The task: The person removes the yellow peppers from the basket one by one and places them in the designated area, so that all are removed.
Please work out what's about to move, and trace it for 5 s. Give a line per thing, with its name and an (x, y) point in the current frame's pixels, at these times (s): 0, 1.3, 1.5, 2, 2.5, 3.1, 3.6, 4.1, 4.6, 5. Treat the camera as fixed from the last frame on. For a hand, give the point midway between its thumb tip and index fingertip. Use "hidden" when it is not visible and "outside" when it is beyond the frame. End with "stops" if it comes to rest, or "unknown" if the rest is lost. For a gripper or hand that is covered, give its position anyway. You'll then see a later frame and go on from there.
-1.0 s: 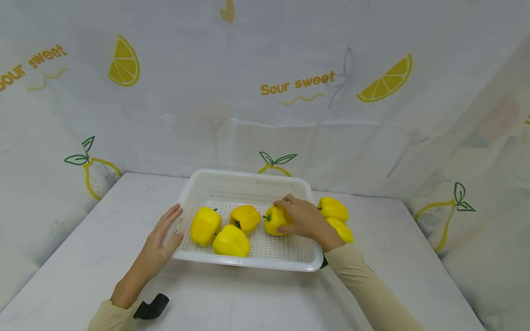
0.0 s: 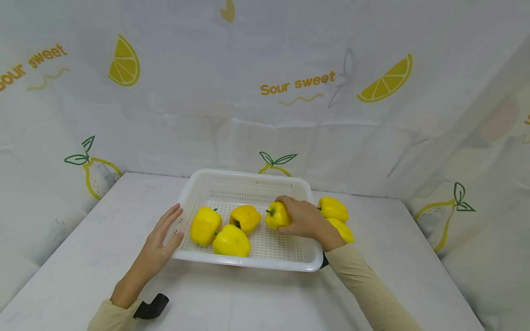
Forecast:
yellow bell pepper: (279, 216) (285, 212) (287, 214) (296, 215) (306, 218) (320, 223) (330, 229) (338, 236) (342, 241) (342, 249)
right hand: (282, 217) (286, 214) (288, 215) (298, 217) (308, 220) (324, 224) (333, 230) (342, 235) (346, 243) (344, 248)

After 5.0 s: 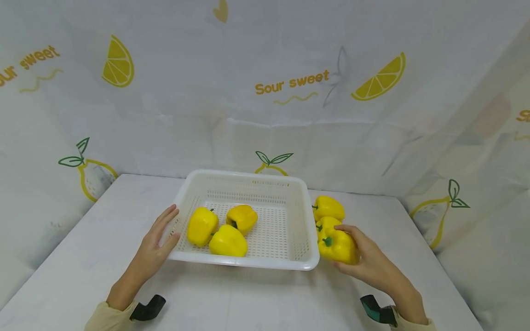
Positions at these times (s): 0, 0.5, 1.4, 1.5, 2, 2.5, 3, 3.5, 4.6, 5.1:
yellow bell pepper: (338, 246) (338, 251) (335, 257) (335, 258) (335, 258) (336, 259) (335, 259) stops
right hand: (340, 246) (339, 251) (336, 259) (336, 260) (339, 259) (339, 259) (340, 258) (342, 253) (325, 236) (318, 229)

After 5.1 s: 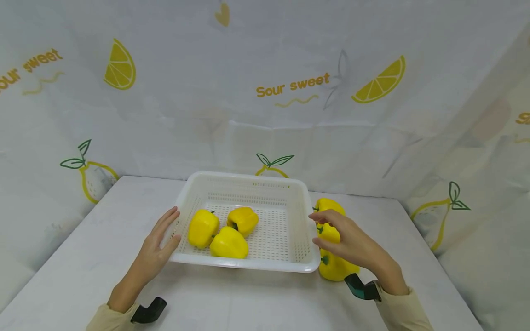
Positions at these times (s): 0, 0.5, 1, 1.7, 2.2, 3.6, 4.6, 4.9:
right hand: (319, 231) (310, 223) (297, 214) (280, 209) (265, 210) (246, 223) (243, 225) (246, 222)

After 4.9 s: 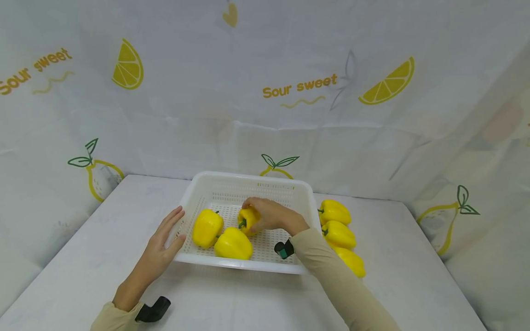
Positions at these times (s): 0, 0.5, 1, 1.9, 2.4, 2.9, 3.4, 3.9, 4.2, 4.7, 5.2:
yellow bell pepper: (249, 220) (251, 221) (252, 223) (253, 223) (251, 220) (253, 216) (263, 207) (273, 202) (281, 202) (292, 201) (301, 197)
right hand: (250, 223) (253, 225) (253, 227) (255, 226) (252, 223) (254, 219) (264, 209) (274, 204) (281, 202) (293, 201) (301, 198)

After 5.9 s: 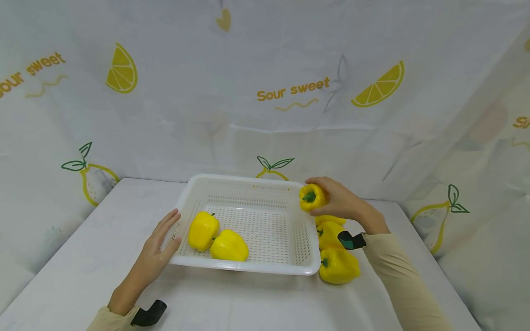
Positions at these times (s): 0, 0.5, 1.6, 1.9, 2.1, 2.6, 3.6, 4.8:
yellow bell pepper: (313, 198) (327, 199) (350, 204) (351, 206) (353, 207) (358, 210) (360, 216) (360, 219)
right hand: (315, 198) (329, 199) (353, 205) (356, 206) (358, 207) (361, 210) (364, 215) (362, 216)

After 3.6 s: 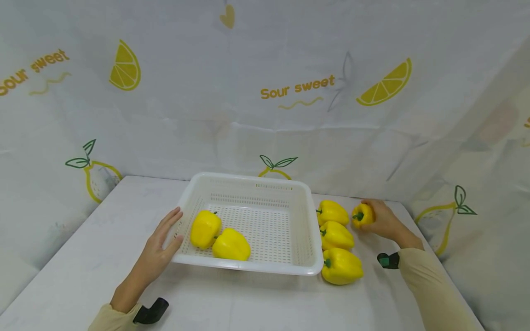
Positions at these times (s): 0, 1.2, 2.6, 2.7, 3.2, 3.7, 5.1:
right hand: (367, 216) (366, 217) (351, 205) (349, 205) (338, 208) (327, 212) (288, 231)

